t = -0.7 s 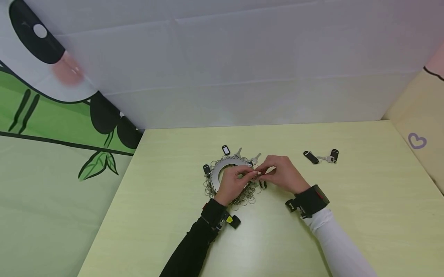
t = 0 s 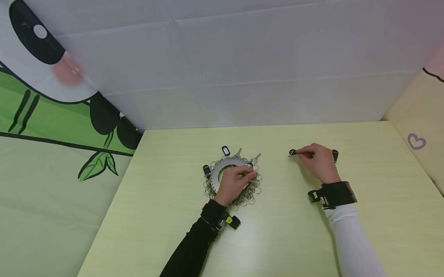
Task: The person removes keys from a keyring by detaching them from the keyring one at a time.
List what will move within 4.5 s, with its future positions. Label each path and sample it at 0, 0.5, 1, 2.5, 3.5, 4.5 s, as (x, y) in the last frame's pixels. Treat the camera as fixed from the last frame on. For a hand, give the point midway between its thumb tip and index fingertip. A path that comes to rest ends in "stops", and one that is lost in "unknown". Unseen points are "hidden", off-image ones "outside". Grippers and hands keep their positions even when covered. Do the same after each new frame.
metal key organizer disc with small rings and tagged keys: (232, 178) (232, 179) (231, 178) (240, 172) (235, 174) (233, 176)
silver key with black tag: (293, 153) (310, 145) (316, 142) stops
right hand: (291, 154) (303, 149) (301, 151) (257, 162) (252, 173) (255, 170)

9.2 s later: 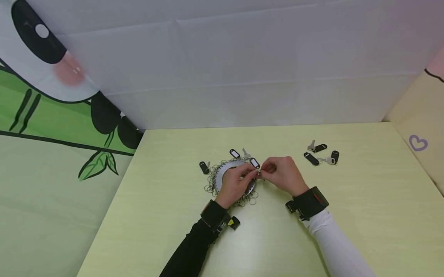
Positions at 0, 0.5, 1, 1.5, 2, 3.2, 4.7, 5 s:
silver key with black tag: (260, 176) (257, 178) (255, 179) (254, 179) (254, 179) (255, 179) (273, 161) (285, 152)
right hand: (254, 171) (252, 174) (249, 170) (248, 172) (247, 170) (248, 170) (272, 158) (282, 153)

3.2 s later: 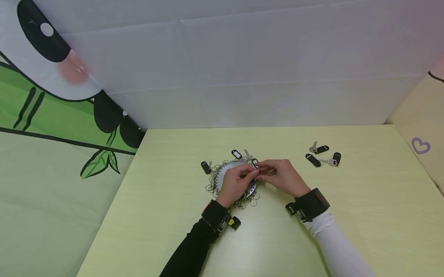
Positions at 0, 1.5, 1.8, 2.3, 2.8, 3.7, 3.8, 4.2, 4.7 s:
silver key with black tag: (257, 179) (274, 162) (287, 153) (316, 145) (330, 149) (327, 154) stops
right hand: (250, 171) (274, 159) (284, 154) (310, 146) (322, 149) (320, 154) (319, 153) (301, 152) (262, 171)

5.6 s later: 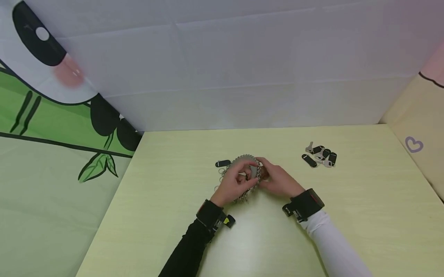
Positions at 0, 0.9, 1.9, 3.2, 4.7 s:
metal key organizer disc with small rings and tagged keys: (241, 176) (233, 174) (230, 178) stops
right hand: (251, 170) (260, 170) (253, 176) (251, 175) (250, 170)

